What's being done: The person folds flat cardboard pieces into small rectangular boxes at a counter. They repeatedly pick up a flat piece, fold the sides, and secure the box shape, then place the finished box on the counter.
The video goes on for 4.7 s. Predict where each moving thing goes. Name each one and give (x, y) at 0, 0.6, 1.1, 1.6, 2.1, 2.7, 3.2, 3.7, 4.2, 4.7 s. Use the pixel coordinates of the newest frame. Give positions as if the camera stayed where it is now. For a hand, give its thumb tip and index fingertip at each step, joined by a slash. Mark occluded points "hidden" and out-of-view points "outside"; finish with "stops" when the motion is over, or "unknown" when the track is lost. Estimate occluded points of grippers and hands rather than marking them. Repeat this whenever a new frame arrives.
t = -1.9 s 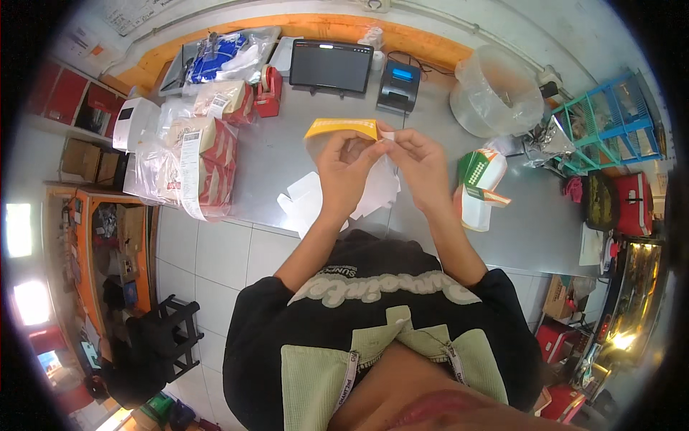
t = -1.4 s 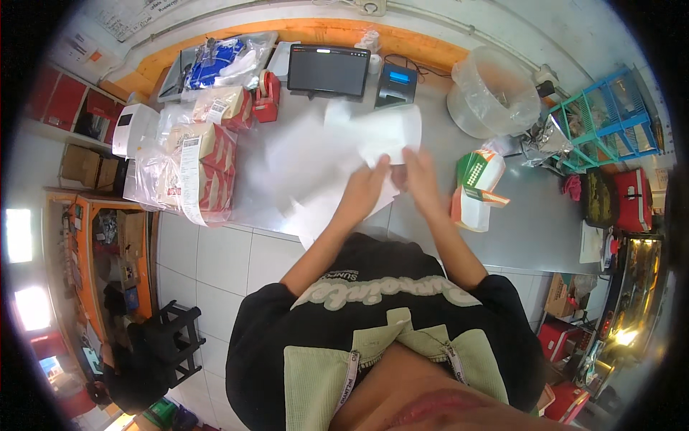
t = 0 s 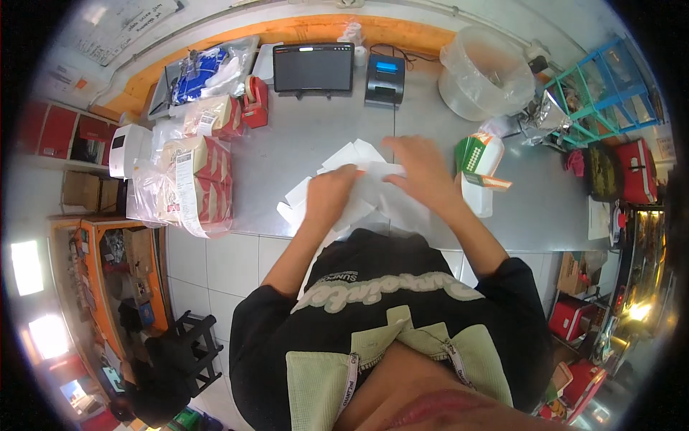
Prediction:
orange, green and white cardboard food box: (377, 203) (381, 203) (365, 197) (361, 193) (360, 189) (372, 155) (384, 176) (376, 191) (385, 184) (433, 220)
left hand: (354, 179)/(352, 169) (374, 171)/(370, 166) (359, 145)/(360, 149) (366, 150)/(364, 156) (366, 159)/(365, 152) (355, 160)/(351, 155) (351, 159)/(349, 144) (346, 156)/(354, 149) (365, 168)/(362, 169) (427, 195)/(434, 181)
right hand: (391, 170)/(392, 149) (402, 172)/(389, 171) (373, 155)/(367, 141) (377, 159)/(376, 152) (372, 155)/(376, 150) (363, 161)/(367, 149) (343, 172)/(334, 166) (342, 168)/(341, 175) (378, 166)/(377, 143) (440, 181)/(438, 177)

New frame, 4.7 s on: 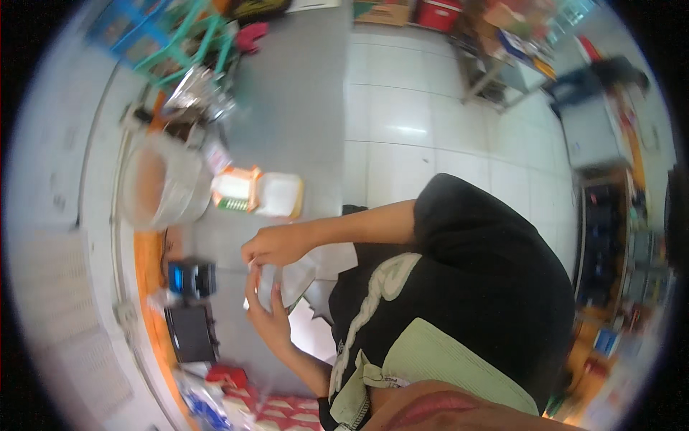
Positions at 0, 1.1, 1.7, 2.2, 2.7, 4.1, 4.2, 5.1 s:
orange, green and white cardboard food box: (296, 272) (258, 274) (226, 310) (223, 320) (223, 338) (259, 281) (227, 298) (259, 345)
left hand: (270, 286)/(257, 277) (240, 272)/(232, 268) (227, 313)/(215, 308) (221, 311)/(216, 308) (224, 323)/(221, 317) (261, 318)/(250, 319) (273, 311)/(257, 304) (244, 308)/(237, 303)
right hand: (256, 272)/(254, 271) (235, 250)/(239, 248) (222, 304)/(213, 300) (214, 302)/(208, 302) (226, 318)/(216, 318) (249, 284)/(240, 284) (232, 276)/(215, 274) (239, 305)/(241, 307)

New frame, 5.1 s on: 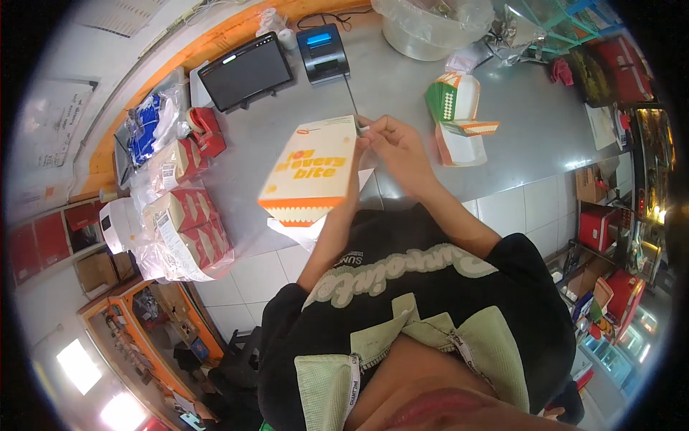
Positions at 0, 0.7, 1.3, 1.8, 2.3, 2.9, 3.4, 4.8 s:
orange, green and white cardboard food box: (312, 170) (421, 143) (454, 105) (440, 115) hidden hidden hidden hidden
stack of nested folded boxes: (459, 119) (459, 119) (450, 122) (444, 124) (497, 101) (490, 114) (445, 119) (449, 117)
orange, green and white cardboard food box: hidden (322, 188) (322, 188) (322, 188) (322, 188) (322, 188) (322, 188) (307, 182)
left hand: (357, 140)/(351, 126) (407, 142)/(412, 147) (446, 92)/(439, 101) (431, 102)/(414, 112) (493, 127)/(475, 111) (486, 148)/(450, 116) (439, 137)/(423, 136) (314, 200)/(278, 184)
right hand: (367, 137)/(362, 138) (451, 150)/(440, 128) (475, 116)/(472, 92) (459, 125)/(455, 100) (518, 109)/(497, 116) (504, 120)/(489, 104) (467, 106)/(459, 113) (345, 143)/(341, 131)

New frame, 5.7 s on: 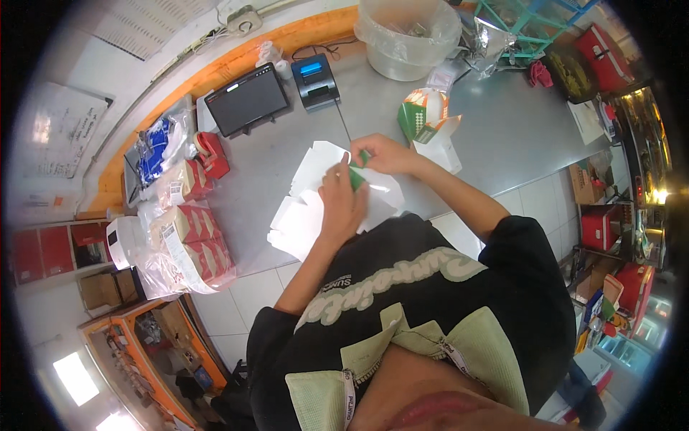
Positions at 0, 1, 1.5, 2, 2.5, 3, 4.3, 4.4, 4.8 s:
orange, green and white cardboard food box: (364, 194) (329, 181) (289, 179) (345, 155) (323, 162) (297, 160) (352, 222) (351, 215) (353, 196)
left hand: (353, 178)/(348, 168) (322, 145)/(324, 149) (285, 152)/(270, 146) (294, 144)/(288, 140) (296, 150)/(292, 146) (308, 151)/(299, 145) (324, 197)/(329, 202) (325, 189)/(329, 194) (336, 173)/(332, 166)
right hand: (364, 162)/(357, 162) (332, 146)/(331, 139) (323, 148)/(323, 135) (308, 145)/(301, 114) (313, 130)/(320, 132) (311, 145)/(311, 144) (365, 185)/(358, 183) (361, 185)/(355, 182) (344, 176)/(346, 166)

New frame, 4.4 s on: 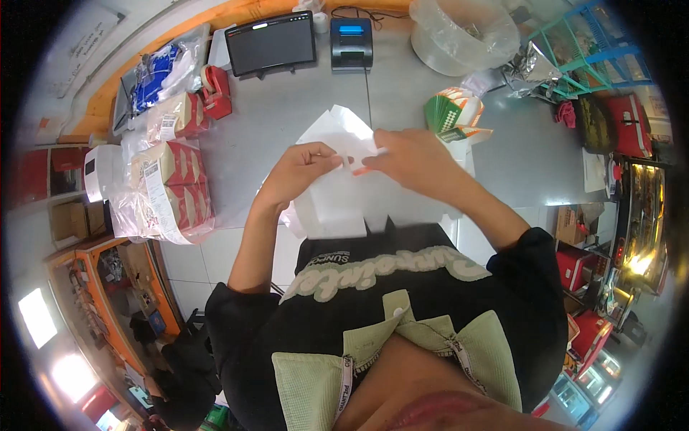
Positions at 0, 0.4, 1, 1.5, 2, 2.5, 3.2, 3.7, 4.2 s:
orange, green and white cardboard food box: (364, 196) (371, 177) (353, 170) (345, 161) (337, 182) (344, 180) (369, 175) (366, 167) (348, 174)
left hand: (341, 160)/(343, 166) (358, 146)/(355, 138) (345, 138)/(334, 128) (338, 123)/(344, 124) (345, 129)/(344, 132) (356, 133)/(354, 133) (333, 141)/(324, 117) (330, 143)/(324, 127) (322, 147)/(314, 137)
right hand: (381, 167)/(375, 162) (365, 152)/(371, 142) (369, 138)/(358, 126) (375, 125)/(362, 121) (361, 137)/(356, 126) (360, 133)/(362, 125) (340, 135)/(334, 121) (341, 121)/(343, 116) (359, 102)/(365, 111)

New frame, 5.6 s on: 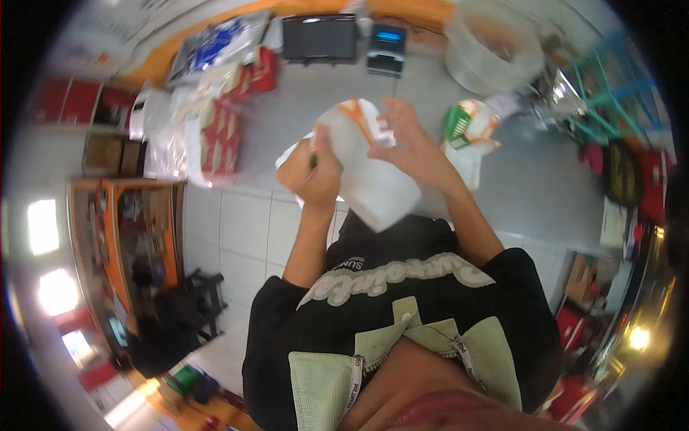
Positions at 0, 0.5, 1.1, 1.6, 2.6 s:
orange, green and white cardboard food box: (364, 162) (414, 226) (412, 180) (385, 182) (464, 152)
left hand: (329, 133)/(330, 152) (429, 210)/(417, 208) (428, 198)/(432, 183) (426, 187)/(423, 171) (457, 130)/(457, 146)
right hand: (382, 138)/(377, 126) (441, 202)/(439, 193) (457, 175)/(464, 142) (439, 180)/(440, 177) (480, 165)/(482, 152)

